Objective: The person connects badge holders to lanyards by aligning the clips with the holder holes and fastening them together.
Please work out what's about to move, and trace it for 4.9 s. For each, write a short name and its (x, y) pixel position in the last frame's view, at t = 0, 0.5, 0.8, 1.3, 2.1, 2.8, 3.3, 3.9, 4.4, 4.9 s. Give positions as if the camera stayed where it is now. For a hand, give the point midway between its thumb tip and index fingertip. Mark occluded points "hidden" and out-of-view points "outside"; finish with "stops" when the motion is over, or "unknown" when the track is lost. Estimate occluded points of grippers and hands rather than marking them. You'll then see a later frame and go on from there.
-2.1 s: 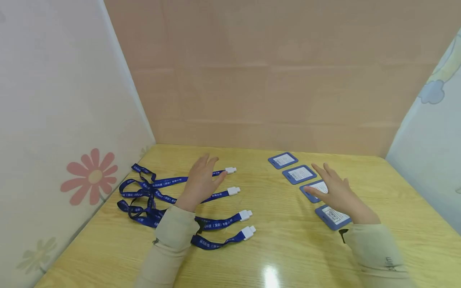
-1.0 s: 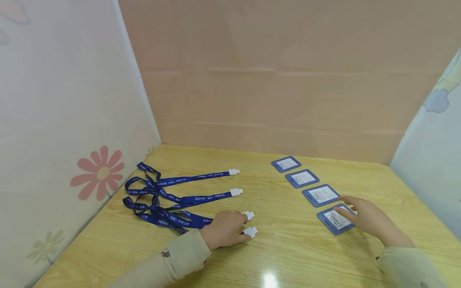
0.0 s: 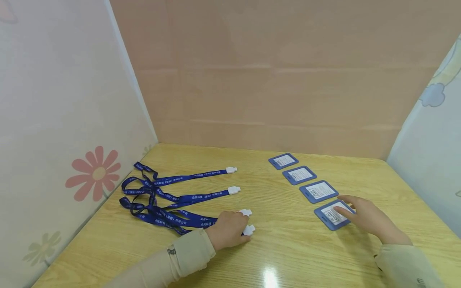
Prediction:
left hand: (250, 237) (251, 234) (252, 232) (255, 232) (259, 232) (260, 232) (260, 232) (261, 233) (263, 233) (266, 233)
right hand: (342, 206) (342, 206) (342, 209) (343, 211) (351, 214) (344, 215) unknown

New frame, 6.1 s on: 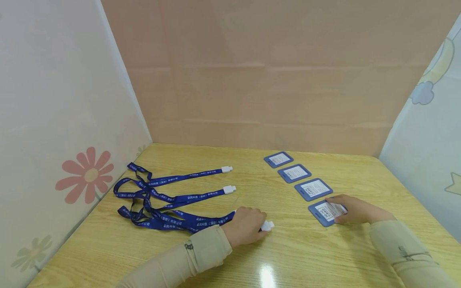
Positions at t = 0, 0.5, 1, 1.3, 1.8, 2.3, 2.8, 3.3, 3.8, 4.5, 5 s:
blue lanyard with white clip: (179, 227) (179, 227) (182, 227) (183, 228) (184, 228) (184, 228) (185, 229) (187, 229) stops
left hand: (267, 233) (269, 231) (271, 227) (273, 226) (273, 224) (274, 224) (275, 224) (278, 224) (280, 224) (286, 226) (287, 226)

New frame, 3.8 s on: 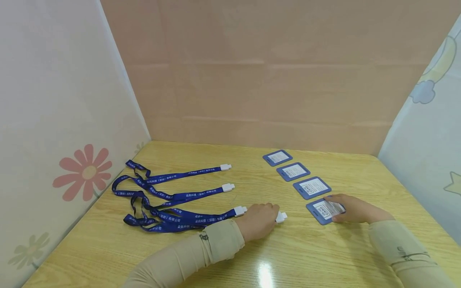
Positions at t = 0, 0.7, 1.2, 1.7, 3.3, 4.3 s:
left hand: (279, 223) (285, 225) (286, 225) (287, 224) (291, 223) (295, 224)

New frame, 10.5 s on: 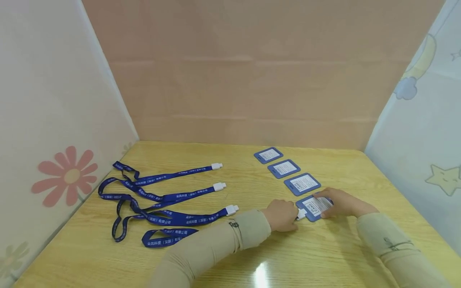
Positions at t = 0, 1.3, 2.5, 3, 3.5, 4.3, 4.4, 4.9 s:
blue lanyard with white clip: (192, 231) (222, 231) stops
blue lanyard with white clip: (175, 219) (164, 216) stops
left hand: (299, 227) (234, 213) (236, 211) (238, 206) (238, 204) stops
right hand: (323, 210) (320, 198) (320, 196) (320, 194) (316, 187) (310, 182) stops

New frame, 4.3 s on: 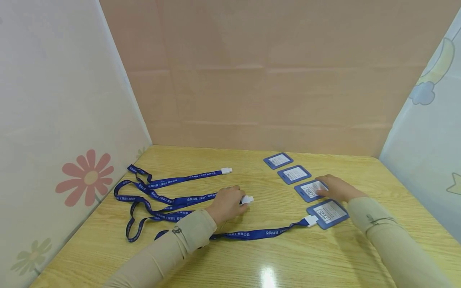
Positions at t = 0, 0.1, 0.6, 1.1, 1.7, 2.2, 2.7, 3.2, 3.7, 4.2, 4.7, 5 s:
blue lanyard with white clip: (176, 216) (176, 216) (177, 216) (177, 216) (178, 215) (178, 216) (180, 215) (183, 214) (185, 215) stops
left hand: (249, 205) (249, 205) (250, 206) (251, 205) (252, 204) (254, 204) (257, 204) (261, 204) (263, 201) (263, 203) (265, 202) (266, 201)

